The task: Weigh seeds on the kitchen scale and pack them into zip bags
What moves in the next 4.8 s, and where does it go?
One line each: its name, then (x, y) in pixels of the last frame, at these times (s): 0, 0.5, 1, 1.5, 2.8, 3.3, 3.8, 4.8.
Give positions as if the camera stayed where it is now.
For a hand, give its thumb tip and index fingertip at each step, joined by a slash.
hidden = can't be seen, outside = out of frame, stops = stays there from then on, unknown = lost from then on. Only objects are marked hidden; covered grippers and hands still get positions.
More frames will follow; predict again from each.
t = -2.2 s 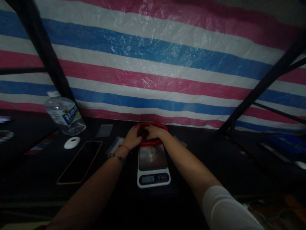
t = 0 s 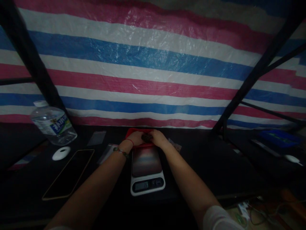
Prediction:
small clear measuring cup: (148, 138) (147, 138) (149, 137) (148, 138) (149, 139) (143, 154) stops
small clear zip bag: (108, 153) (108, 153) (108, 153) (108, 153) (108, 153) (113, 154) (117, 154) (145, 137)
left hand: (146, 141)/(145, 141) (143, 141)/(146, 138) (145, 135)/(149, 133) (144, 137)/(147, 133) (145, 137)/(144, 127) unknown
right hand: (151, 139)/(148, 137) (149, 140)/(146, 139) (148, 139)/(147, 133) (146, 142)/(146, 135) (148, 141)/(146, 135) (144, 159)/(141, 146) (149, 138)/(147, 137) (147, 139)/(144, 140)

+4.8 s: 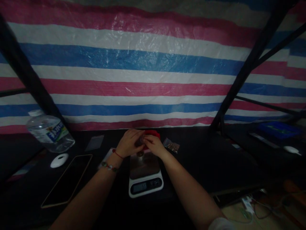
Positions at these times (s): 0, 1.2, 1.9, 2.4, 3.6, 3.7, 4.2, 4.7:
small clear measuring cup: (140, 153) (140, 153) (140, 153) (140, 153) (147, 139) (148, 139) (146, 139) (142, 153)
small clear zip bag: (141, 139) (140, 135) (136, 142) (128, 137) stops
left hand: (144, 145)/(145, 132) (131, 137)/(132, 128) (140, 147)/(140, 132) (135, 140)/(129, 128) (134, 139)/(130, 129) (133, 139)/(130, 129) (133, 139)/(129, 129) (137, 141)/(129, 129)
right hand: (143, 140)/(141, 141) (149, 137)/(143, 137) (143, 139)/(139, 137) (153, 149)/(151, 149) (147, 142)/(145, 132) (147, 143)/(145, 133) (145, 144)/(143, 136) (144, 156)/(139, 147)

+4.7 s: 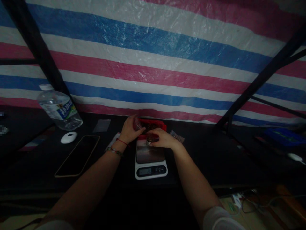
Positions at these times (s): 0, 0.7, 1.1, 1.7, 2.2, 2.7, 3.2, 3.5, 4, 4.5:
small clear measuring cup: (149, 141) (149, 141) (149, 141) (149, 141) (149, 142) (155, 128) (152, 128) (151, 138) (149, 144) (149, 144)
small clear zip bag: (137, 123) (149, 132) (146, 128) (148, 127) (141, 127) (146, 130) (144, 130) (132, 124) (125, 120) (126, 122)
left hand: (144, 128)/(137, 116) (154, 138)/(152, 122) (140, 123)/(137, 116) (147, 134)/(145, 121) (146, 133)/(144, 121) (152, 137)/(149, 125) (151, 134)/(148, 125) (138, 126)/(133, 117) (130, 121)/(123, 113) (131, 122)/(126, 114)
right hand: (151, 144)/(146, 135) (152, 131)/(148, 129) (154, 130)/(149, 129) (150, 132)/(149, 126) (150, 145)/(147, 135) (154, 132)/(154, 122) (153, 131)/(153, 119) (151, 142)/(147, 133) (148, 130)/(144, 127) (142, 133)/(139, 129)

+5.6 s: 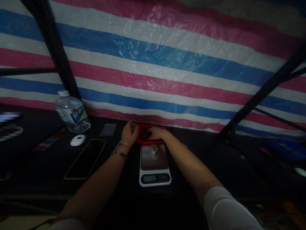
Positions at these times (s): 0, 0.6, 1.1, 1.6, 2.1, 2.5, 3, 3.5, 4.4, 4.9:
right hand: (149, 140)/(146, 135) (150, 135)/(148, 134) (153, 135)/(151, 134) (155, 147)/(152, 147) (154, 149)/(150, 145) (152, 150)/(146, 145) (154, 152)/(150, 143) (155, 153)/(152, 146) (152, 139)/(150, 136) (152, 138)/(149, 136)

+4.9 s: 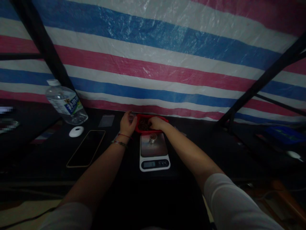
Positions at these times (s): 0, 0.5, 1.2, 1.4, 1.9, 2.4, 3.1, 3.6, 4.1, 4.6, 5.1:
small clear zip bag: (131, 118) (131, 118) (132, 117) (132, 118) (132, 117) (132, 117) (132, 117) (135, 118) (135, 119) (136, 120) (139, 119)
left hand: (136, 117)/(132, 111) (136, 117)/(133, 111) (136, 117)/(133, 111) (136, 117)/(133, 111) (136, 117)/(133, 111) (136, 117)/(133, 111) (136, 118)/(134, 111) (140, 119)/(134, 110) (143, 122)/(137, 115) (142, 121)/(137, 121) (145, 122)/(141, 115)
right hand: (150, 127)/(148, 126) (152, 125)/(149, 124) (153, 136)/(151, 137) (154, 137)/(150, 138) (152, 137)/(147, 136) (152, 130)/(149, 128) (154, 142)/(151, 135) (160, 128)/(156, 127) (144, 129)/(142, 127) (149, 123)/(147, 124) (153, 136)/(151, 136)

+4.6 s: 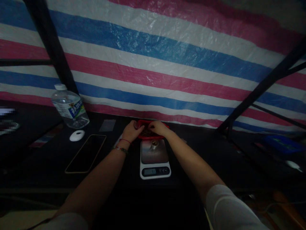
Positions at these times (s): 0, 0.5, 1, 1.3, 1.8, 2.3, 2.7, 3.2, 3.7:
small clear zip bag: (137, 125) (140, 125) (149, 130) (150, 133) (143, 124) stops
left hand: (144, 127)/(138, 126) (147, 127)/(143, 120) (154, 134)/(151, 124) (154, 135)/(153, 124) (148, 127)/(145, 120) (146, 126)/(142, 121) (146, 127)/(144, 122) stops
right hand: (151, 129)/(148, 129) (154, 142)/(152, 142) (155, 134)/(151, 133) (151, 131)/(150, 134) (151, 121)/(149, 123) (150, 130)/(148, 130) (147, 131)/(146, 130) (151, 130)/(148, 128) (158, 135)/(155, 134)

